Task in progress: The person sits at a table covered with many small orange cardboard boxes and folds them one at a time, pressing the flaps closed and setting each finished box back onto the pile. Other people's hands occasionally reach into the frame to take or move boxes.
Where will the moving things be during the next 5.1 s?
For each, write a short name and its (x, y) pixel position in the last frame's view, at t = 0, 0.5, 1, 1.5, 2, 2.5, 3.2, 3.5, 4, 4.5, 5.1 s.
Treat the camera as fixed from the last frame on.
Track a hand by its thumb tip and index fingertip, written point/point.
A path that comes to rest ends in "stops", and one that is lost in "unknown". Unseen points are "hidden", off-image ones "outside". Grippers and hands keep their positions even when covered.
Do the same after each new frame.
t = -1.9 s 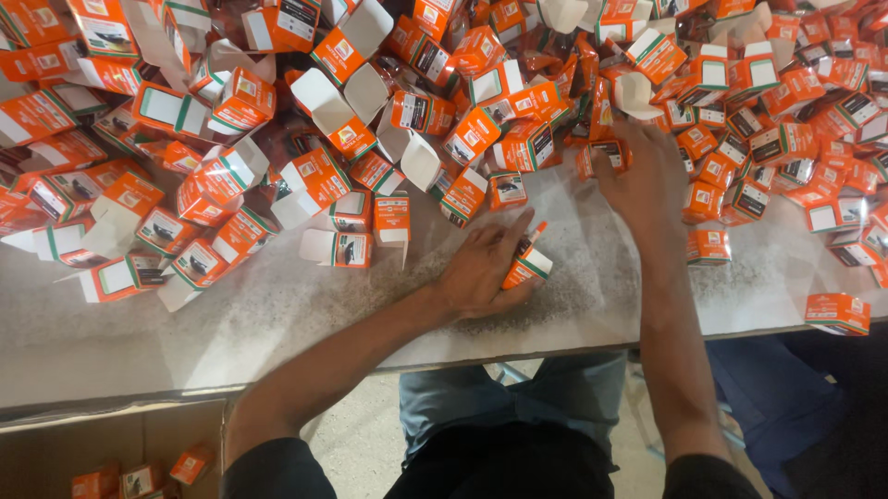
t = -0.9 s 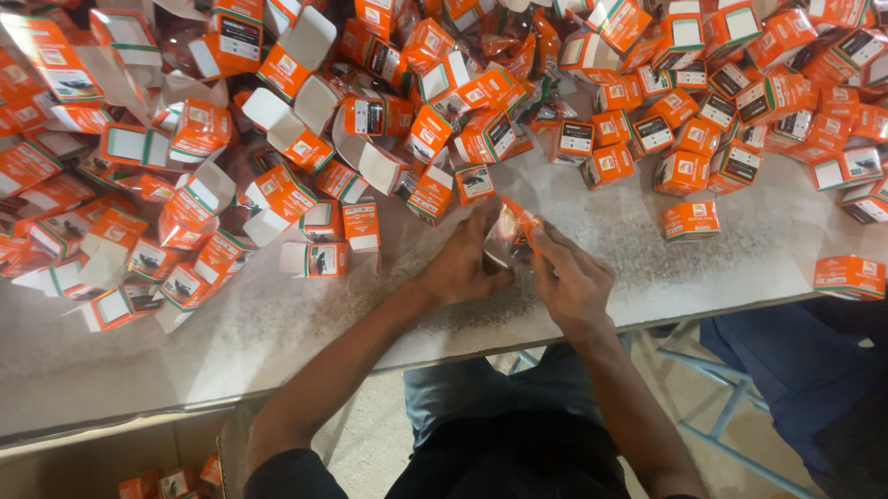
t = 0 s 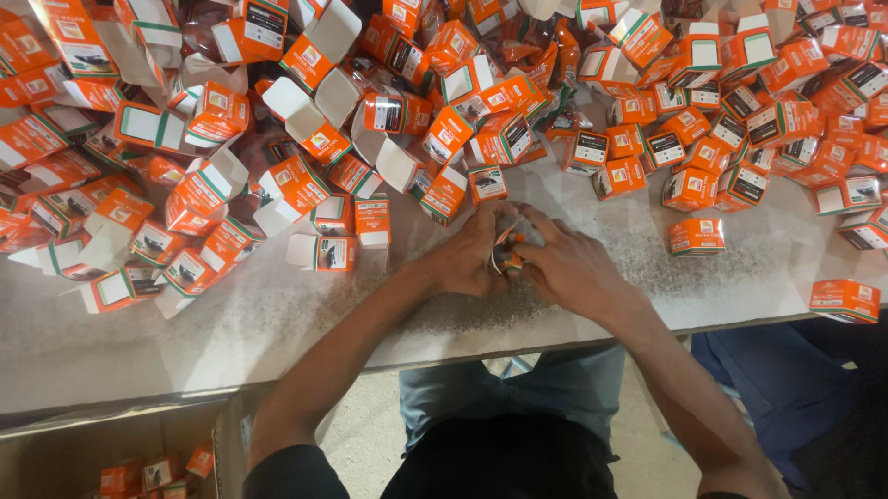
small orange cardboard box: (505, 252) (515, 240) (526, 239) (523, 238) (530, 238) (529, 237) (525, 234) (527, 236) (525, 239) (519, 226) (520, 225)
orange and green plastic pouch: (511, 249) (517, 245) (669, 260) (542, 290) (544, 271) (596, 239) (530, 238) (527, 239) (521, 240) (517, 224) hidden
left hand: (509, 279)/(509, 215) (507, 266)/(509, 217) (517, 268)/(518, 223) (515, 267)/(519, 216) (516, 264)/(520, 220) (519, 265)/(519, 221) (522, 266)/(516, 210) (520, 267)/(518, 215) (511, 268)/(512, 216) (511, 237)/(502, 210) (512, 227)/(506, 215)
right hand: (527, 272)/(514, 254) (520, 263)/(524, 238) (681, 231)/(656, 221) (539, 276)/(525, 234) (547, 250)/(553, 225) (613, 250)/(594, 221) (544, 266)/(535, 225) (526, 244)/(537, 230) (517, 271)/(533, 237) (520, 265)/(545, 224) (517, 262)/(536, 215)

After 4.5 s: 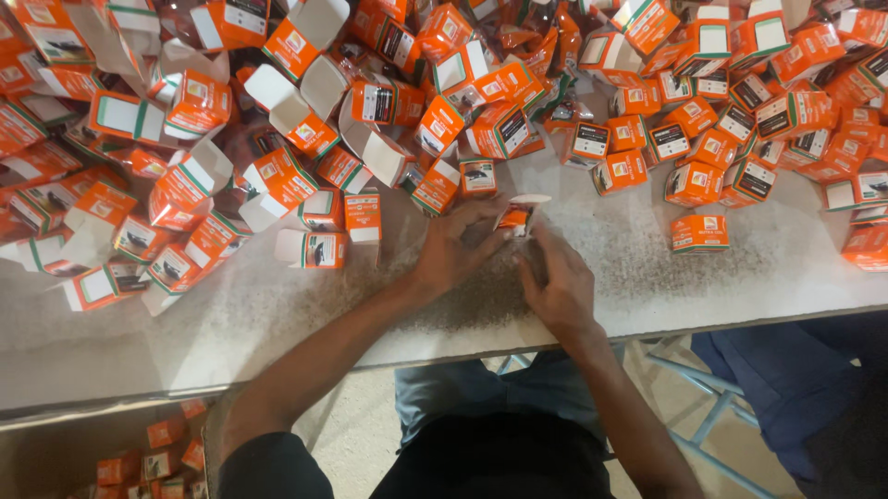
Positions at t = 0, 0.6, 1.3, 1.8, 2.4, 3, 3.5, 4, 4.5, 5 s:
small orange cardboard box: (516, 220) (517, 220) (521, 223) (512, 240) (512, 223) (505, 245) (508, 246) (513, 240) (675, 208) (675, 208)
small orange cardboard box: (477, 177) (477, 177) (477, 177) (477, 177) (477, 177) (477, 177) (477, 177) (477, 177) (512, 221) (500, 225)
left hand: (508, 233)/(498, 205) (509, 223)/(503, 209) (511, 251)/(514, 217) (495, 269)/(497, 256) (496, 257)/(510, 234) (494, 269)/(502, 251) (493, 271)/(504, 248) (485, 248)/(499, 230) (504, 256)/(504, 189) (510, 249)/(489, 194)
right hand: (517, 261)/(542, 220) (514, 258)/(534, 210) (519, 253)/(529, 220) (516, 261)/(521, 248) (513, 255)/(517, 234) (523, 254)/(518, 238) (519, 259)/(517, 248) (524, 267)/(521, 256) (500, 229)/(523, 189) (535, 232)/(524, 212)

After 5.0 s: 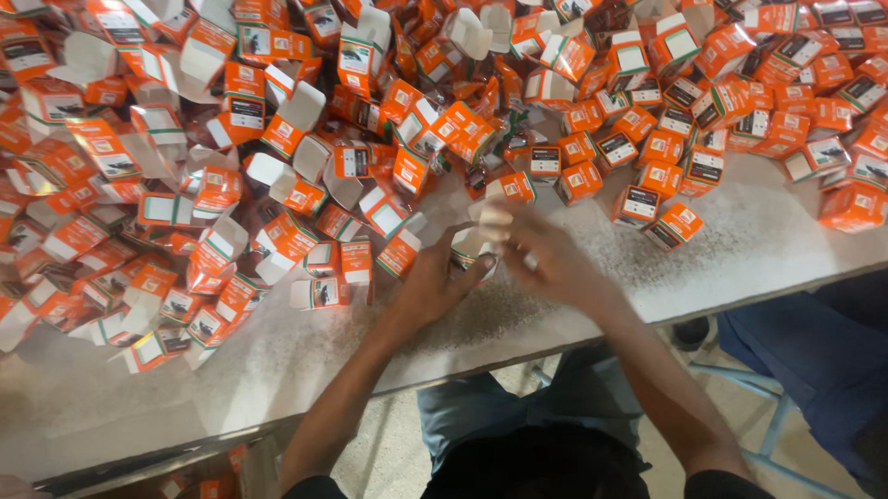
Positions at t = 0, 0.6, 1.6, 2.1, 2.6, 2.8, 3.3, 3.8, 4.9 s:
small orange cardboard box: (473, 247) (498, 246) (501, 260) (503, 262) (494, 247) (495, 243) (492, 251) (497, 268) (583, 235)
orange and green plastic pouch: hidden (538, 74) (509, 258) (505, 269) (499, 248) (499, 245) hidden hidden hidden
left hand: (492, 268)/(469, 223) (507, 278)/(488, 235) (517, 292)/(499, 245) (496, 295)/(493, 244) (493, 275)/(482, 232) (492, 275)/(489, 237) (489, 285)/(490, 249) (488, 288)/(488, 271) (489, 282)/(493, 253)
right hand: (508, 248)/(491, 232) (536, 96)/(553, 83) (508, 270)/(513, 250) (489, 300)/(506, 255) (508, 280)/(509, 245) (501, 273)/(512, 231) (506, 280)/(500, 253) (511, 287)/(513, 265) (579, 259)/(579, 239)

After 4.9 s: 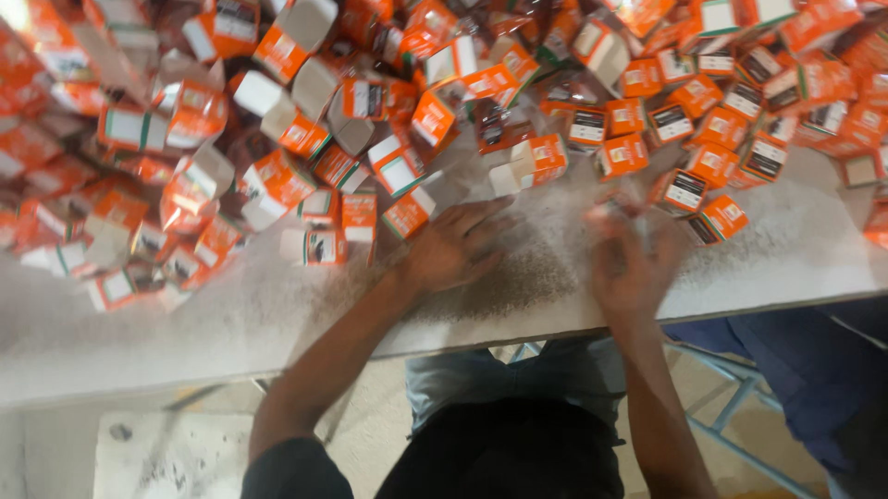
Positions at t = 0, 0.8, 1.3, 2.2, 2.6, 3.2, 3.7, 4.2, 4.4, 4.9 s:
small orange cardboard box: (613, 215) (638, 188) stops
small orange cardboard box: (538, 159) (499, 228) (514, 207) (517, 237) (527, 239) (525, 230) (512, 223) (511, 212) (508, 206) (516, 211)
orange and green plastic pouch: hidden hidden (585, 78) (527, 234) (526, 243) (524, 234) (507, 228) (506, 218) hidden hidden
left hand: (500, 251)/(511, 221) (512, 251)/(493, 201) (513, 236)/(499, 177) (512, 267)/(511, 211) (516, 268)/(514, 213) (514, 260)/(509, 206) (507, 261)/(505, 208) (503, 237)/(492, 198) (497, 233)/(492, 199) (506, 239)/(514, 204)
right hand: (601, 239)/(607, 217) (555, 175)/(553, 177) (603, 73)/(609, 68) (538, 276)/(541, 233) (535, 253)/(536, 234) (523, 254)/(537, 211) (516, 238)/(519, 225) (496, 259)/(513, 216) (488, 255)/(510, 216) (519, 244)/(523, 207)

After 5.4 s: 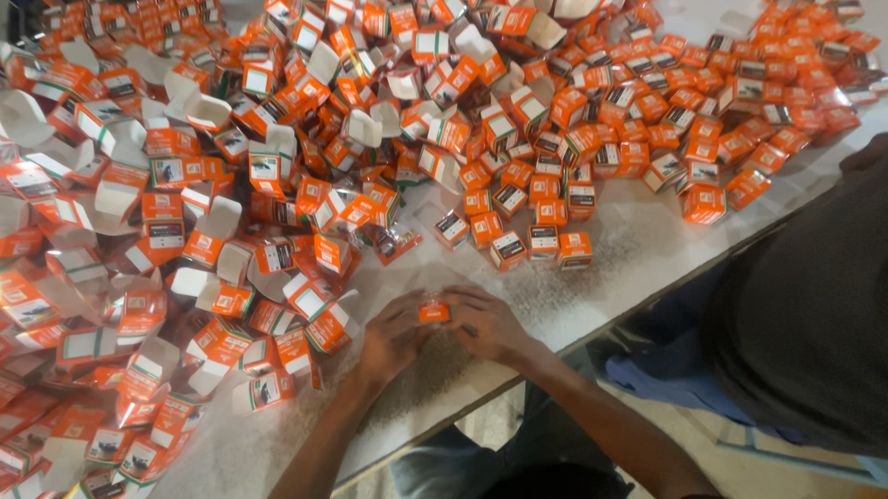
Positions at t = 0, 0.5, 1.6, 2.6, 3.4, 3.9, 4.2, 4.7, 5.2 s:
small orange cardboard box: (434, 309) (433, 311) (434, 315) (570, 236) (583, 251) stops
small orange cardboard box: hidden hidden hidden (406, 264) (392, 334) (436, 312) (435, 308) (440, 310) (446, 316)
orange and green plastic pouch: (394, 241) (394, 241) hidden hidden (425, 298) (450, 310) (433, 318) stops
left hand: (435, 328)/(434, 308) (428, 337)/(428, 316) (433, 338)/(431, 319) (419, 297)/(415, 273) (417, 334)/(407, 336) (432, 332)/(428, 285) (443, 352)/(425, 288) (452, 345)/(427, 283) (448, 345)/(437, 293)
right hand: (448, 325)/(445, 317) (442, 324)/(430, 304) (446, 335)/(435, 319) (532, 221)/(538, 204) (435, 310)/(428, 281) (462, 327)/(459, 294) (453, 336)/(447, 308) (450, 349)/(439, 301) (449, 325)/(449, 310)

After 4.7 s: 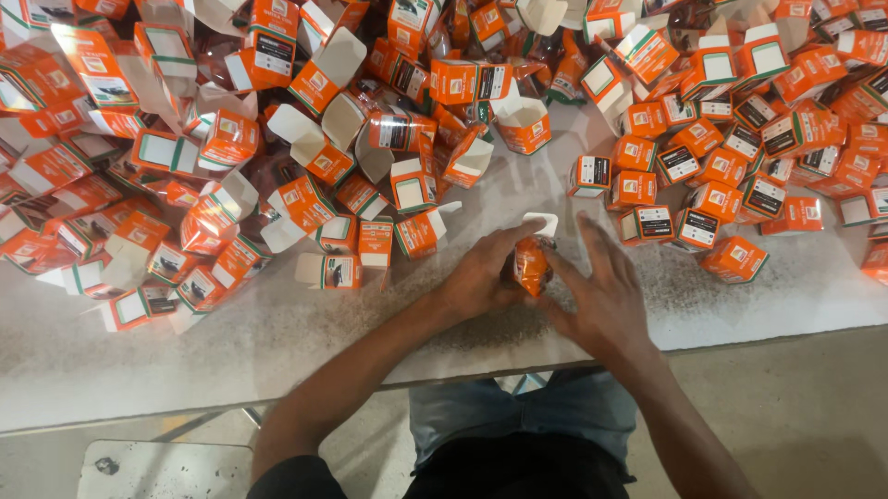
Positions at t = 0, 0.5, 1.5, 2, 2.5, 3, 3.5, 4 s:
small orange cardboard box: (529, 252) (529, 261) (532, 251) (499, 192) (498, 214) (497, 219) (502, 221) (605, 201)
small orange cardboard box: (468, 159) (468, 159) (468, 159) (468, 159) (468, 159) (468, 159) (468, 159) (501, 157)
left hand: (532, 296)/(539, 223) (527, 294)/(547, 239) (527, 278)/(517, 236) (496, 227)/(496, 207) (489, 229)/(494, 211) (494, 236)/(496, 217) (484, 250)/(497, 224) (482, 237)/(469, 186)
right hand: (534, 302)/(545, 248) (536, 274)/(540, 257) (535, 281)/(556, 239) (507, 228)/(502, 206) (512, 237)/(504, 210) (506, 230)/(505, 213) (504, 245)/(507, 224) (506, 186)/(511, 150)

